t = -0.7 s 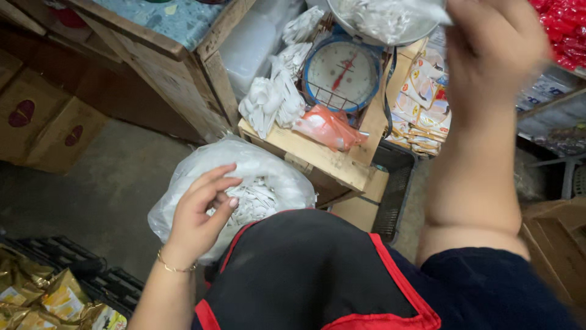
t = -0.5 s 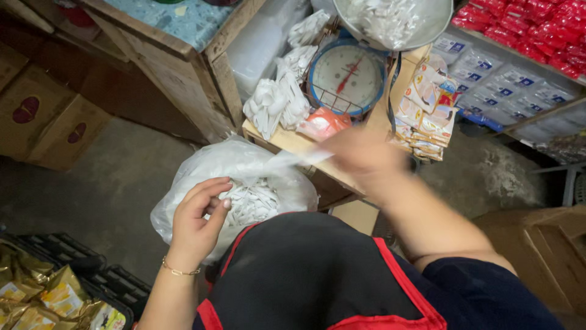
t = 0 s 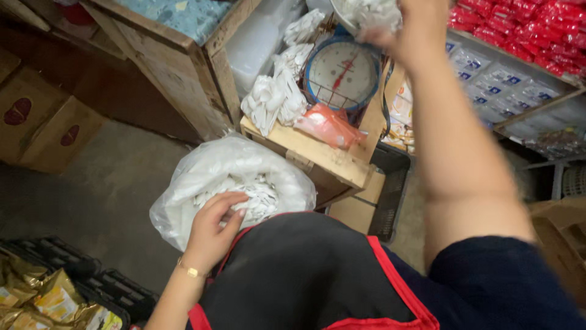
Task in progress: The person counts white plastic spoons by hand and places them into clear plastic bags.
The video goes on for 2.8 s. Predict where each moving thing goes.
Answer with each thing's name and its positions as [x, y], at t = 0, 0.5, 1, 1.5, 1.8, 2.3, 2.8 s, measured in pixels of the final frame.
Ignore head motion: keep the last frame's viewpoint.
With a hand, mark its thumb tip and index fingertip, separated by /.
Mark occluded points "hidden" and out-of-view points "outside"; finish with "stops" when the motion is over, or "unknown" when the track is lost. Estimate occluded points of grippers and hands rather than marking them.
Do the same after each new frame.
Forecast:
clear plastic bag of white spoons: [373, 14] [274, 92] [225, 138] [210, 150] [218, 151] [220, 166] [256, 165]
left hand: [242, 212]/[244, 199] [256, 180]/[240, 106] [220, 152]/[203, 120] [180, 163]/[180, 118] [184, 179]/[194, 122] [202, 180]/[216, 118] [257, 183]/[233, 120]
right hand: [371, 35]/outside outside [261, 86]/[260, 73] [250, 127]/[237, 94] [277, 120]/[257, 110] [281, 150]/[266, 100] [251, 172]/[260, 145]

